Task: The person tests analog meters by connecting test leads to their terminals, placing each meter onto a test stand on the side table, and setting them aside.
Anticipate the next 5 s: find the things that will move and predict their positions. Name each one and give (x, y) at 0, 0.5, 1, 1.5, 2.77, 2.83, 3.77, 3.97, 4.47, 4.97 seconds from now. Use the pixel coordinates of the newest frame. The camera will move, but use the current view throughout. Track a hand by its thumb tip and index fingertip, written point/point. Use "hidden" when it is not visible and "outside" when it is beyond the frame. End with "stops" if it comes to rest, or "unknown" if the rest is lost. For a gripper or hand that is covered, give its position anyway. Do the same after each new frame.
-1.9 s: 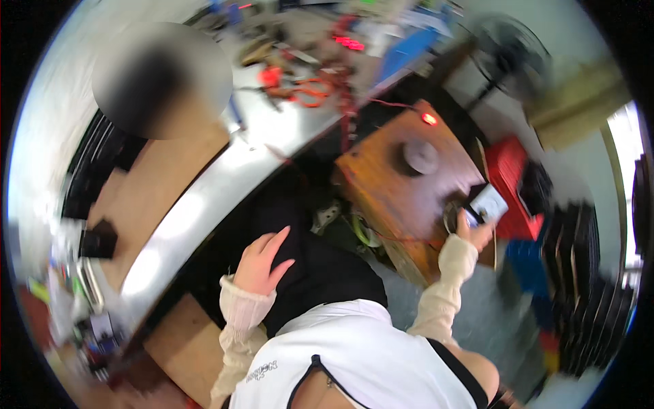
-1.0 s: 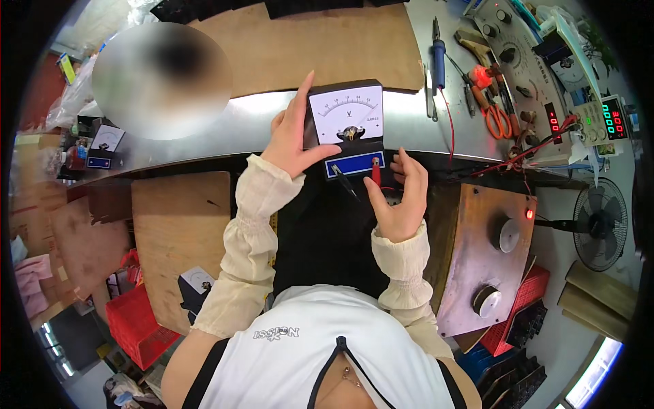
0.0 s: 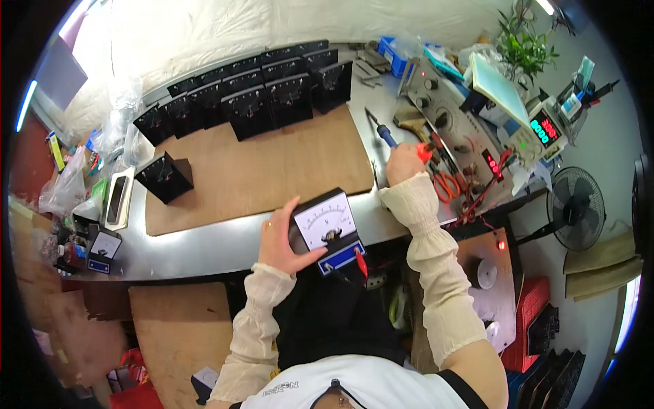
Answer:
analog voltmeter: (327, 229) (331, 232) (337, 229) (328, 221) (314, 222) (319, 221) (318, 220) (312, 222) (317, 220) (380, 254)
left hand: (322, 251)/(295, 199) (328, 254)/(301, 204) (326, 253)/(293, 194) (324, 243)/(291, 184) (309, 239)/(276, 187) (310, 239)/(281, 186) (310, 241)/(278, 184) (308, 242)/(276, 185) (312, 245)/(282, 187) (338, 287)/(318, 238)
right hand: (391, 148)/(400, 152) (392, 63)/(395, 59) (380, 45)/(389, 35) (364, 264)/(367, 258) (356, 257)/(362, 250) (358, 257)/(366, 255) unknown

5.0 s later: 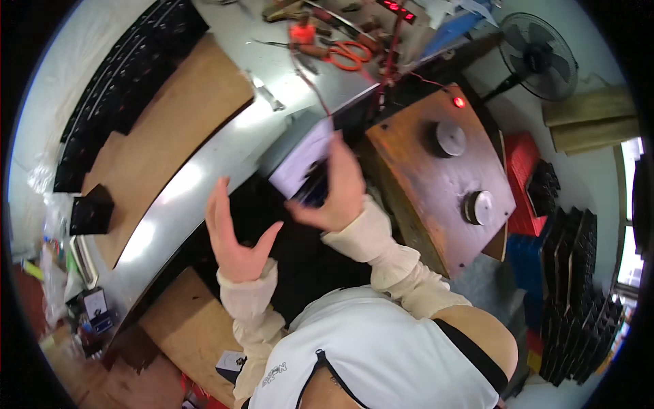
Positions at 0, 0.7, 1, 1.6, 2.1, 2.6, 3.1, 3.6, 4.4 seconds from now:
analog voltmeter: (302, 162) (485, 110) (379, 126) (222, 172) (223, 164) (230, 165) (153, 355) (225, 345) (215, 344)
red test lead with clip: hidden hidden hidden (290, 176) (288, 176) (325, 173) (296, 214) (296, 182) (374, 165)
black test lead with clip: (239, 211) (239, 211) (239, 211) (239, 211) (239, 211) (260, 221) (278, 230) (280, 196) (351, 166)
left hand: (269, 217)/(215, 178) (180, 236)/(155, 226) (206, 227)/(182, 207) (243, 187)/(182, 143) (241, 182)/(184, 136) (251, 180)/(199, 147) (180, 337)/(151, 341) (213, 342)/(212, 330) (132, 196)/(120, 185)
right hand: (305, 189)/(350, 127) (454, 124)/(492, 132) (339, 161)/(398, 107) (293, 185)/(297, 158) (291, 186)/(297, 169) (322, 177)/(325, 169) (293, 212)/(293, 208) (292, 180)/(295, 176) (365, 166)/(367, 159)

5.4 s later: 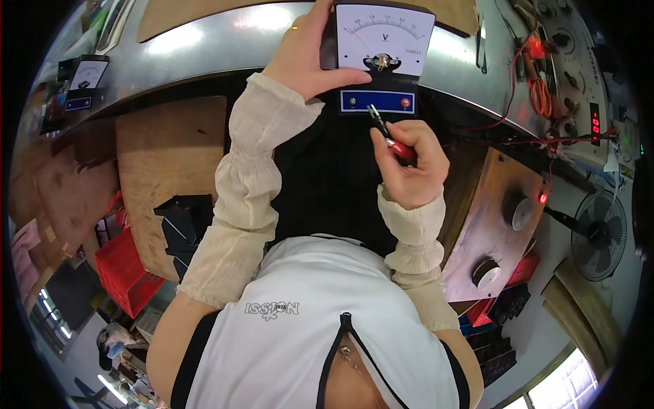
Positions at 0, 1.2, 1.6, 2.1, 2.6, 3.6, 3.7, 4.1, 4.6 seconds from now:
analog voltmeter: (382, 57) (387, 52) (388, 53) (382, 52) (377, 52) (492, 278) stops
red test lead with clip: (402, 151) (384, 143) (416, 129) (415, 110) (412, 113) hidden hidden hidden hidden
left hand: (364, 78)/outside (373, 77)/outside (371, 78)/outside (370, 76)/outside (356, 72)/outside (407, 176)/(444, 156) (405, 184)/(446, 161) (400, 183)/(445, 159) (393, 184)/(439, 164)
right hand: (377, 134)/(393, 131) (369, 131)/(380, 124) (395, 128)/(418, 123) (404, 112)/(419, 114) (399, 118)/(422, 106) (486, 263)/(492, 302) stops

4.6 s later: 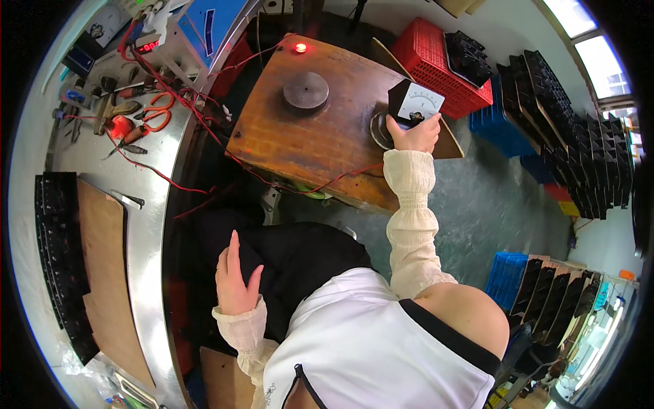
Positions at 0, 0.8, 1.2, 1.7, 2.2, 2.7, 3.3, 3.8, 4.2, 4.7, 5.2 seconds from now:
analog voltmeter: (416, 105) (154, 295) (149, 293) (147, 289) (157, 310) (261, 387) (256, 392) (252, 397) stops
analog voltmeter: hidden (76, 282) (76, 282) (76, 282) (76, 282) (76, 282) (72, 288) (138, 266) (150, 265) (153, 259) (156, 262)
red test lead with clip: hidden hidden (192, 262) (191, 260) (211, 254) (206, 233) (215, 255) (216, 228) (198, 279) (198, 281) (185, 252)
black test lead with clip: (198, 294) (198, 294) (198, 294) (198, 294) (205, 273) (197, 249) (205, 266) (208, 240) (185, 283) (188, 285) (193, 286)
left hand: (258, 268)/(233, 233) (182, 292)/(134, 308) (171, 292)/(121, 305) (171, 290)/(118, 300) (179, 301)/(153, 327) (268, 385)/(260, 396) (68, 275)/(49, 279) (170, 285)/(153, 288) (162, 288)/(114, 293) (165, 284)/(117, 288) (166, 287)/(119, 290)
right hand: (387, 118)/(441, 114) (190, 293)/(141, 260) (204, 269)/(193, 255) (195, 269)/(189, 255) (211, 267)/(203, 262) (205, 248)/(204, 240) (211, 270)/(204, 262) (212, 246)/(208, 236) (193, 286)/(188, 282) (196, 288)/(192, 283) (189, 255)/(188, 250)

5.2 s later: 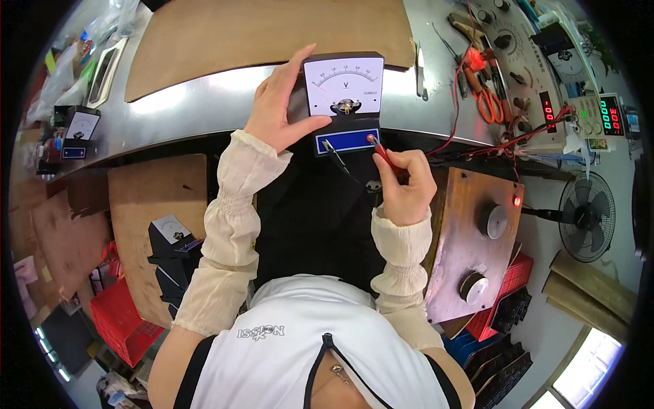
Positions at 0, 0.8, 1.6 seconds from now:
analog voltmeter: (344, 101) (367, 120) (484, 290)
left hand: (322, 119)/(310, 49) (349, 142)/(352, 81) (372, 201)/(405, 184)
right hand: (377, 156)/(389, 158) (333, 163)/(410, 119) (472, 278)/(482, 311)

